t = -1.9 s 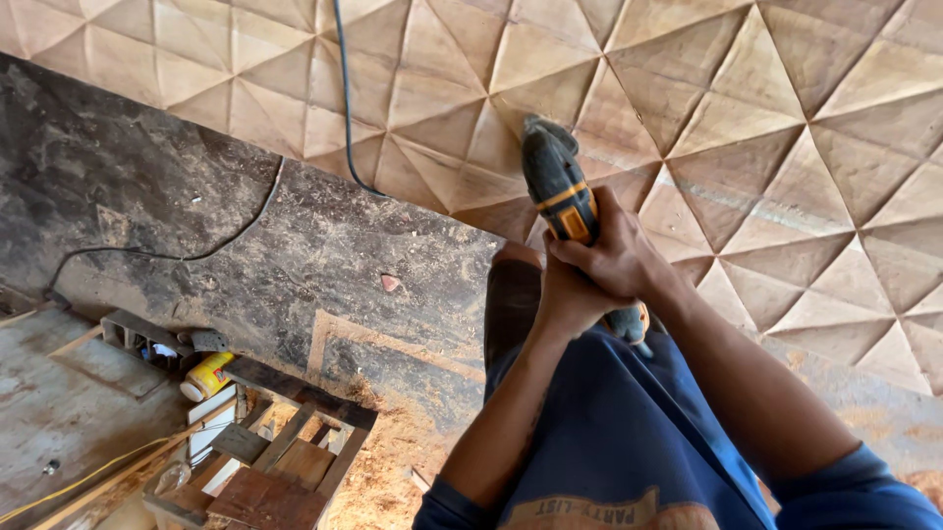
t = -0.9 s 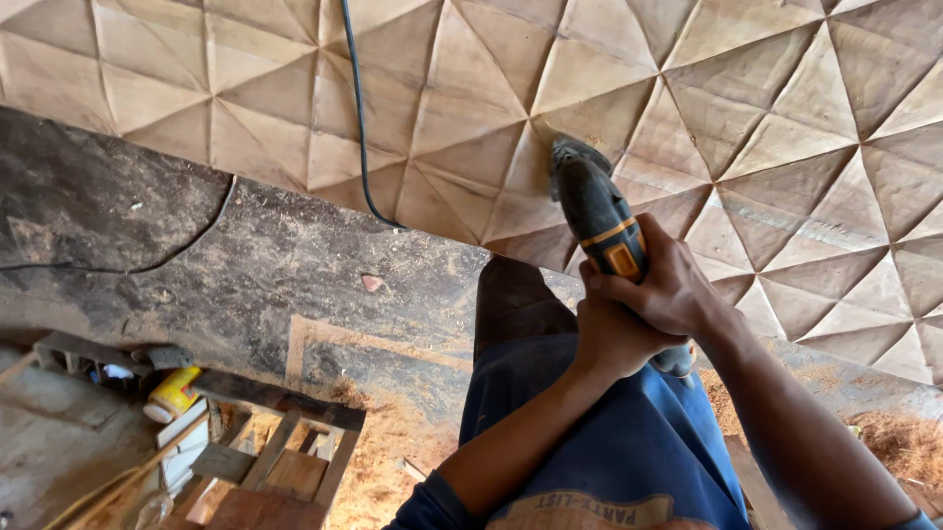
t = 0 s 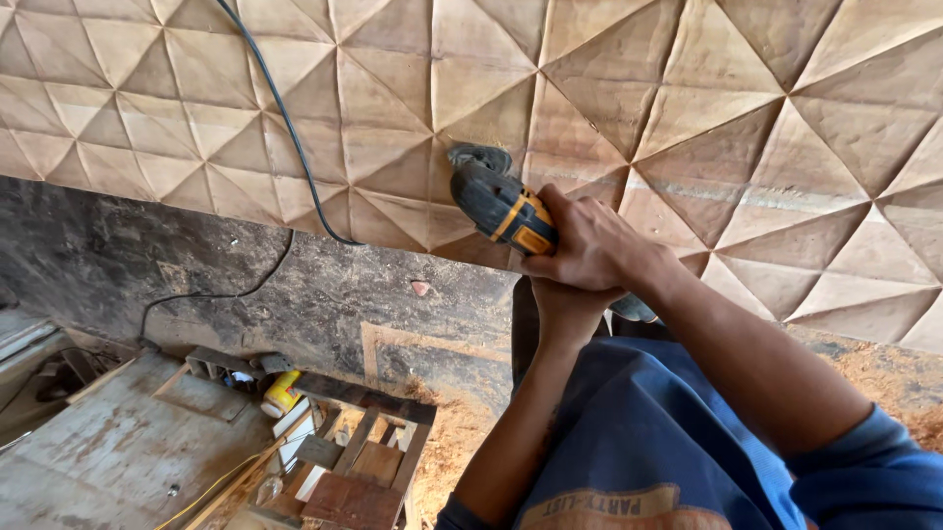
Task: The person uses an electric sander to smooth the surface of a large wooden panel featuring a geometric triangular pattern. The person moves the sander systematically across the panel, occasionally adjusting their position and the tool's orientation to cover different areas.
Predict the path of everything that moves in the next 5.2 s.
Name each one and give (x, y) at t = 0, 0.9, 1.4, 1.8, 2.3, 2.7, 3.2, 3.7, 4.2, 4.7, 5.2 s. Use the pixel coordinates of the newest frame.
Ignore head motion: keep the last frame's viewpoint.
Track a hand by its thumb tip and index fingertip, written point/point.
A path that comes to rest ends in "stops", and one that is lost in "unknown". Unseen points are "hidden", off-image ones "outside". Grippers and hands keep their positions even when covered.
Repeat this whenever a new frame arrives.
black and orange electric sander: (523, 224) (542, 207) (545, 213) (549, 214) (491, 229) (550, 185) (472, 284) (437, 222) (451, 218) (451, 217) (438, 211)
left hand: (637, 281)/(590, 237) (672, 242)/(608, 205) (667, 242)/(606, 208) (673, 242)/(617, 208) (610, 278)/(556, 240) (550, 301)/(523, 216) (384, 332)/(438, 242) (370, 278)/(407, 195) (385, 288)/(418, 204) (373, 278)/(418, 198) (355, 263)/(409, 186)
right hand: (530, 263)/(549, 220) (559, 251)/(564, 203) (556, 256)/(559, 207) (560, 255)/(564, 206) (502, 274)/(513, 224) (512, 250)/(529, 216) (495, 296)/(489, 257) (435, 211)/(425, 210) (444, 209)/(432, 218) (445, 208)/(434, 215) (444, 200)/(431, 205)

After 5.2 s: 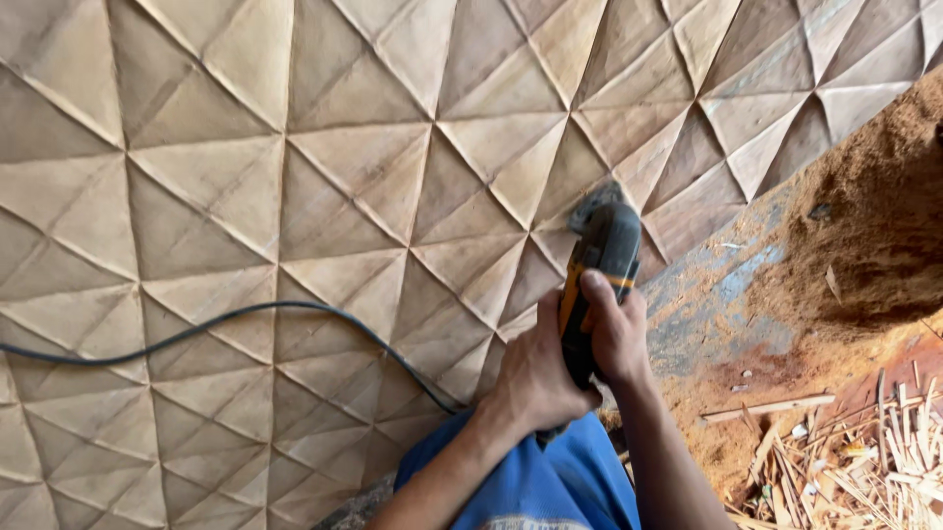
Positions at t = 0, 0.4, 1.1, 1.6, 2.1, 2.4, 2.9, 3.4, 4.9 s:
black and orange electric sander: (598, 283) (599, 298) (591, 299) (578, 287) (575, 288) (569, 285) (559, 285) stops
left hand: (589, 382)/(557, 288) (589, 394)/(559, 303) (588, 391)/(560, 296) (578, 382)/(554, 288) (569, 387)/(552, 289) (553, 379)/(535, 282) (518, 362)/(523, 269) (540, 378)/(527, 278) (552, 375)/(524, 297)
right hand: (593, 271)/(578, 285) (593, 290)/(575, 303) (585, 288)/(569, 300) (571, 282)/(563, 284) (569, 283)/(558, 284) (565, 282)/(555, 282) (548, 296)/(527, 307) (569, 298)/(549, 299) (568, 296)/(546, 285)

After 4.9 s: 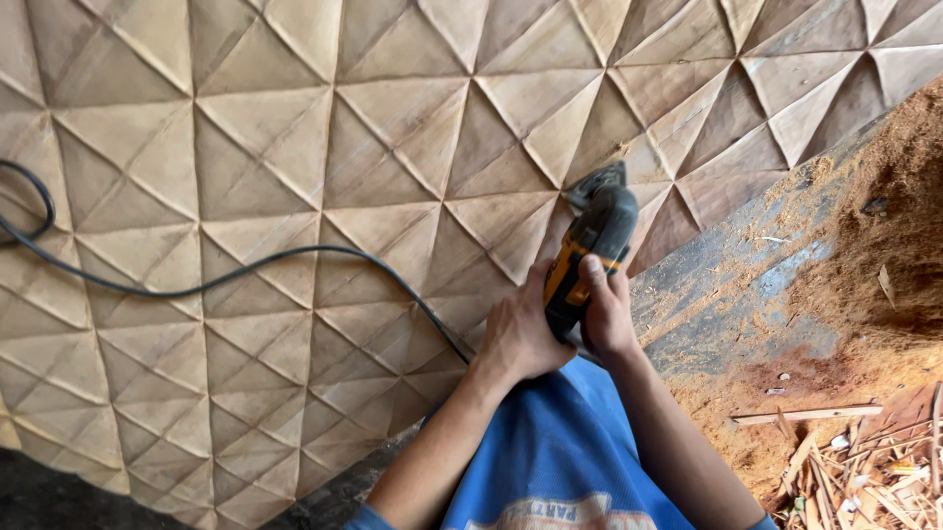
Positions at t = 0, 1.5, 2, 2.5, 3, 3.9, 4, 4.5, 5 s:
black and orange electric sander: (591, 253) (595, 235) (570, 248) (588, 237) (608, 222) (687, 404) (694, 396) (655, 348) (636, 319)
left hand: (575, 335)/(551, 257) (571, 319)/(569, 240) (561, 335)/(545, 259) (571, 321)/(562, 242) (592, 307)/(585, 224) (646, 240)/(640, 166) (640, 253)/(638, 184) (525, 302)/(528, 259) (523, 300)/(530, 262)
right hand: (595, 257)/(573, 249) (593, 240)/(582, 229) (566, 261)/(562, 245) (584, 246)/(576, 226) (604, 231)/(589, 217) (675, 404)/(684, 373) (679, 399)/(688, 370) (628, 352)/(700, 319) (611, 319)/(673, 288)

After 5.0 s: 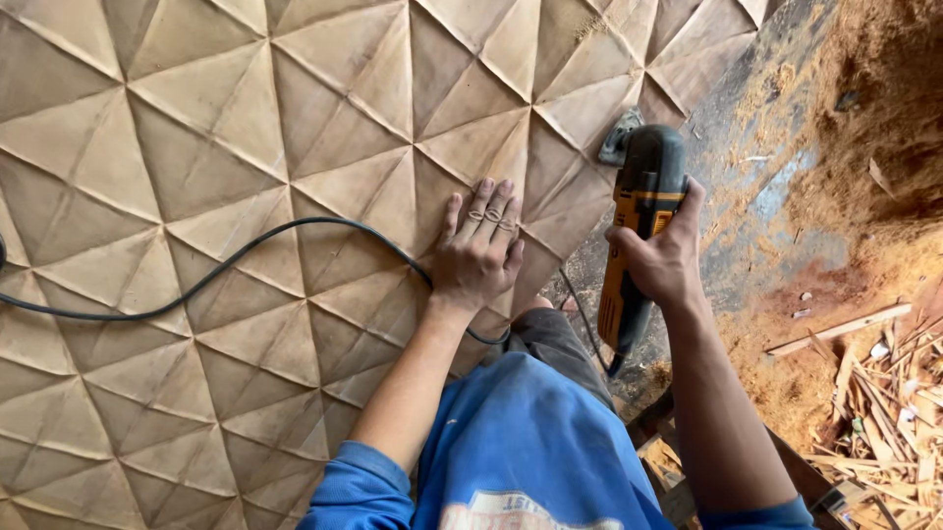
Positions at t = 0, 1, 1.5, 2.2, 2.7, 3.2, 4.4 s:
black and orange electric sander: (639, 228) (640, 209) (634, 192) (623, 204) (623, 204) (621, 190) (652, 200)
left hand: (518, 241)/(516, 200) (659, 292)/(604, 235) (645, 277)/(596, 223) (636, 287)/(584, 227) (638, 299)/(586, 235) (633, 282)/(582, 223) (669, 285)/(612, 232)
right hand: (613, 236)/(669, 186) (608, 229)/(665, 193) (602, 215)/(659, 183) (592, 224)/(651, 192) (589, 225)/(657, 185) (586, 221)/(651, 180) (621, 224)/(679, 184)

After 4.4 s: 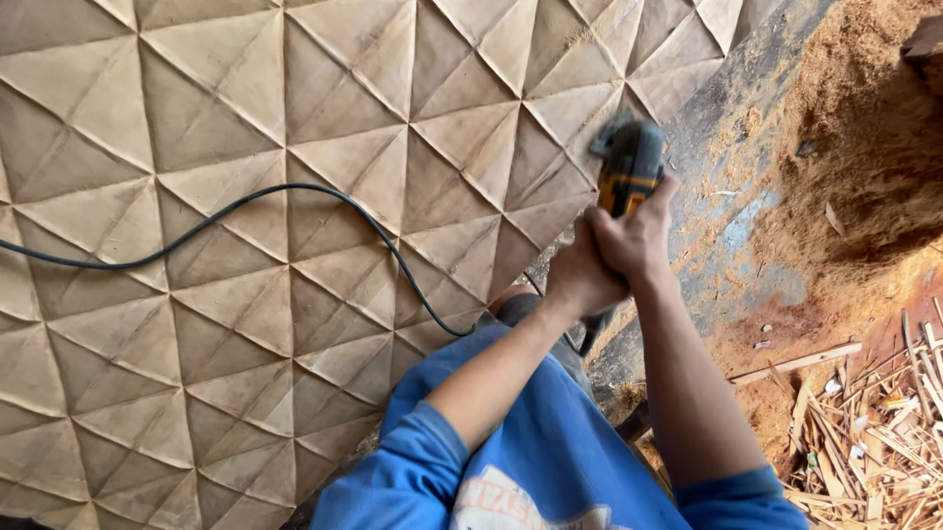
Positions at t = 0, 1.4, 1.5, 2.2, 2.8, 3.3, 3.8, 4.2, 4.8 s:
black and orange electric sander: (625, 191) (681, 135) (678, 137) (665, 150) (654, 130) (659, 135) (658, 122) (661, 114) (736, 51)
left hand: (636, 271)/(587, 221) (784, 169)/(714, 160) (782, 170)/(705, 161) (774, 175)/(683, 159) (783, 140)/(688, 132) (795, 128)/(700, 122) (796, 105)/(704, 106) (796, 93)/(700, 98) (539, 194)/(501, 227)
right hand: (595, 211)/(650, 178) (686, 177)/(699, 108) (684, 180)/(690, 125) (663, 194)/(660, 151) (662, 174)/(663, 120) (672, 174)/(671, 120) (674, 161)/(665, 105) (675, 157)/(662, 101) (711, 84)/(679, 39)

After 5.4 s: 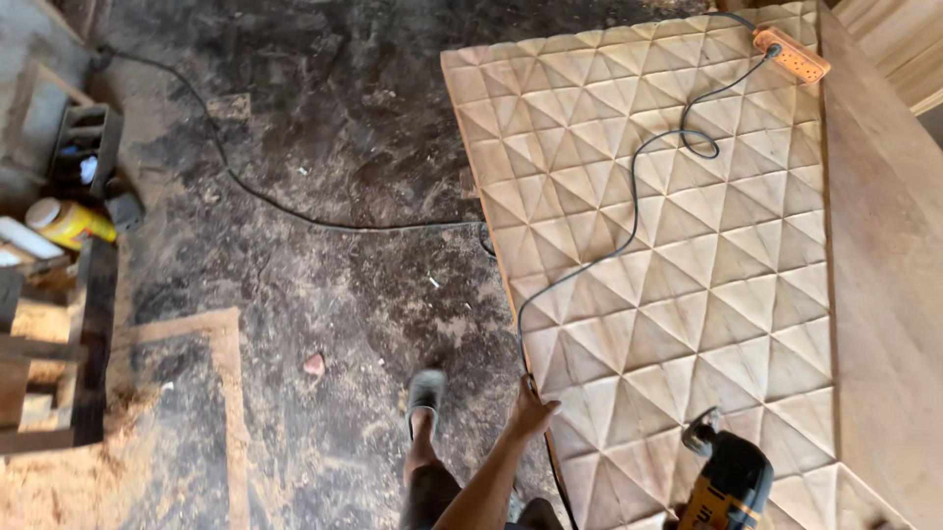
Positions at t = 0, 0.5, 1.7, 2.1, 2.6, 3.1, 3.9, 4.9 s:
black and orange electric sander: (725, 486) outside (700, 503) (674, 469) (626, 443) (612, 422) (605, 423) outside
black power cord: (626, 243) (621, 269) (569, 437) (538, 417) (541, 418) (533, 410) (539, 416) (474, 281)
left hand: (557, 400)/(533, 379) (563, 527)/(546, 505) (543, 520)/(543, 518) (530, 504)/(527, 518) (541, 504)/(534, 492) (538, 501)/(530, 507) (543, 511)/(535, 516) (456, 362)/(443, 370)
right hand: (707, 495)/(708, 465) outside/(715, 493) (677, 509)/(701, 439) (660, 489)/(671, 415) (645, 477)/(616, 407) (635, 451)/(599, 389) (640, 456)/(597, 395) (522, 527)/outside

